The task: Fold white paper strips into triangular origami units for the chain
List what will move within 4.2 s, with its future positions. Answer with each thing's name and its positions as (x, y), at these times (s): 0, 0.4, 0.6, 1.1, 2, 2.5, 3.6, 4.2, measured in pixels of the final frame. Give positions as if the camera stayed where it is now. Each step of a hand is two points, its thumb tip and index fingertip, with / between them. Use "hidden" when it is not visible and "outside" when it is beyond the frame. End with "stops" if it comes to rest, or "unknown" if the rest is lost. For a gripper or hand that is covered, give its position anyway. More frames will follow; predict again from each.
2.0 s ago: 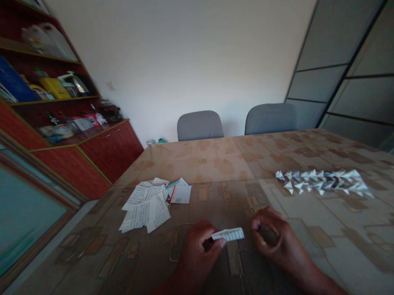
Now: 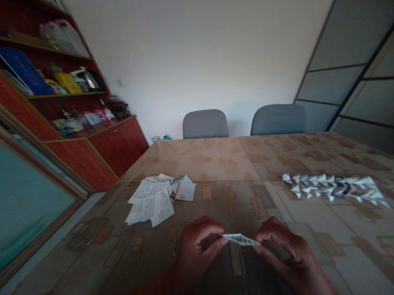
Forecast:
small folded white printed paper: (241, 239) (242, 244) (242, 247) (245, 251) (241, 246) (245, 245) (248, 249) (242, 240)
left hand: (227, 236)/(229, 239) (230, 240)/(233, 244) (229, 242)/(233, 246) (236, 251)/(240, 256) (233, 255)/(241, 251) (239, 251)/(238, 255) (236, 238)/(237, 240) (239, 243)/(238, 251)
right hand: (255, 243)/(257, 249) (257, 246)/(256, 254) (253, 248)/(252, 255) (247, 253)/(248, 264) (245, 246)/(248, 249) (244, 248)/(244, 251) (254, 245)/(251, 249) (247, 240)/(248, 253)

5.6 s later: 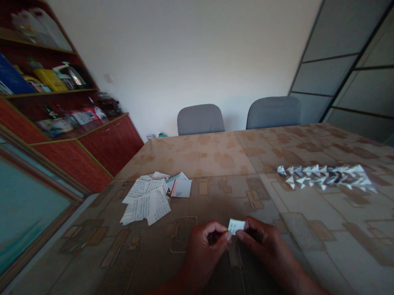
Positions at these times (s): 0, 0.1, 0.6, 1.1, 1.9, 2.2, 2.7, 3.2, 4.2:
small folded white printed paper: (236, 226) (235, 226) (233, 223) (234, 225) (229, 229) (230, 233) (232, 234) (231, 235) (232, 231)
left hand: (231, 234)/(230, 243) (231, 235)/(229, 243) (233, 229)/(228, 237) (229, 230)/(227, 237) (228, 246)/(229, 242) (229, 250)/(230, 242) (228, 255)/(230, 249) (225, 255)/(227, 256) (219, 242)/(224, 241)
right hand: (236, 232)/(239, 243) (237, 232)/(241, 244) (234, 230)/(235, 242) (243, 234)/(247, 243) (236, 235)/(233, 236) (234, 230)/(234, 235) (232, 217)/(236, 224) (230, 220)/(235, 224) (236, 238)/(236, 229)

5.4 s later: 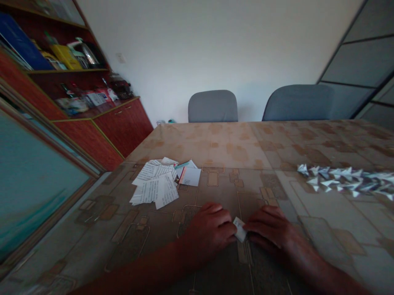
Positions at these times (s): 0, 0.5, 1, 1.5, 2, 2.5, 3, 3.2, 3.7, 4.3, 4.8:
small folded white printed paper: (239, 229) (240, 230) (239, 230) (239, 228) (237, 234) stops
left hand: (240, 235)/(231, 235) (243, 238)/(232, 237) (241, 237)/(232, 235) (241, 235)/(232, 235) (235, 235)/(233, 240) (230, 240)/(230, 242) (231, 239)/(230, 239) (228, 236)/(229, 236) (228, 235)/(228, 235) (228, 240)/(232, 240) (227, 242)/(233, 239)
right hand: (248, 235)/(242, 233) (245, 233)/(243, 235) (245, 233)/(245, 234) (244, 228)/(244, 233) (241, 235)/(243, 241) (241, 239)/(245, 249) (243, 239)/(244, 247) (245, 239)/(246, 245) (246, 238)/(245, 242) (247, 238)/(247, 243) (248, 236)/(248, 242)

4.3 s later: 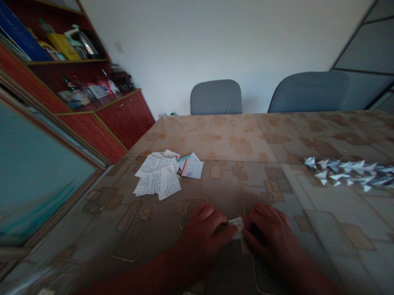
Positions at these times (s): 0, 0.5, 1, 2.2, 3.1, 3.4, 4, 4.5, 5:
left hand: (231, 231)/(234, 232) (229, 233)/(236, 230) (229, 235)/(233, 231) (233, 230)/(229, 228) (228, 252)/(237, 248) (227, 253)/(237, 247) (228, 253)/(241, 247) (227, 255)/(239, 248) (227, 251)/(240, 247)
right hand: (250, 230)/(250, 234) (250, 228)/(250, 234) (252, 217)/(250, 224) (245, 221)/(244, 228) (242, 236)/(245, 243) (244, 230)/(245, 237) (248, 231)/(244, 234) (250, 225)/(244, 223) (245, 224)/(242, 225)

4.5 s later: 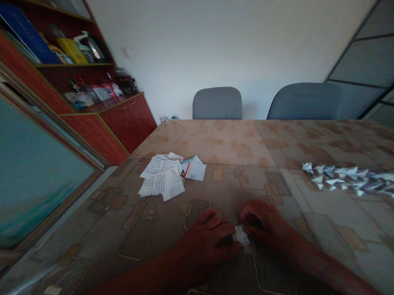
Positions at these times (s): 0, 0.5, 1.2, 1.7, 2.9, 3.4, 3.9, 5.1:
small folded white printed paper: (241, 236) (240, 235) (238, 223) (239, 216) (237, 219) (248, 229) stops
left hand: (230, 255)/(241, 248) (229, 251)/(242, 248) (233, 236)/(232, 223) (237, 226)/(230, 232) (234, 220)/(230, 227) (241, 242)/(242, 239) (241, 243)/(246, 241) (242, 243)/(246, 241)
right hand: (251, 227)/(245, 225) (246, 225)/(243, 227) (242, 217)/(247, 224) (240, 221)/(242, 222) (243, 220)/(243, 226) (256, 235)/(255, 242) (254, 230)/(256, 238) (256, 225)/(257, 230)

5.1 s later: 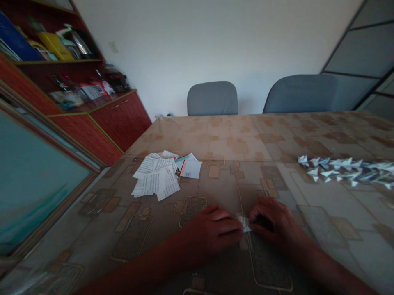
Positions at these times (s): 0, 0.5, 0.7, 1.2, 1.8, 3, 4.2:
left hand: (238, 238)/(243, 236) (236, 244)/(239, 241) (233, 238)/(237, 239) (238, 239)/(243, 235) (238, 239)/(244, 236) (242, 227)/(235, 235) (241, 218)/(230, 205)
right hand: (253, 220)/(253, 225) (253, 222)/(251, 224) (252, 222)/(250, 224) (252, 222)/(250, 225) (251, 223)/(250, 226) (252, 213)/(251, 213) (244, 218)/(244, 217)

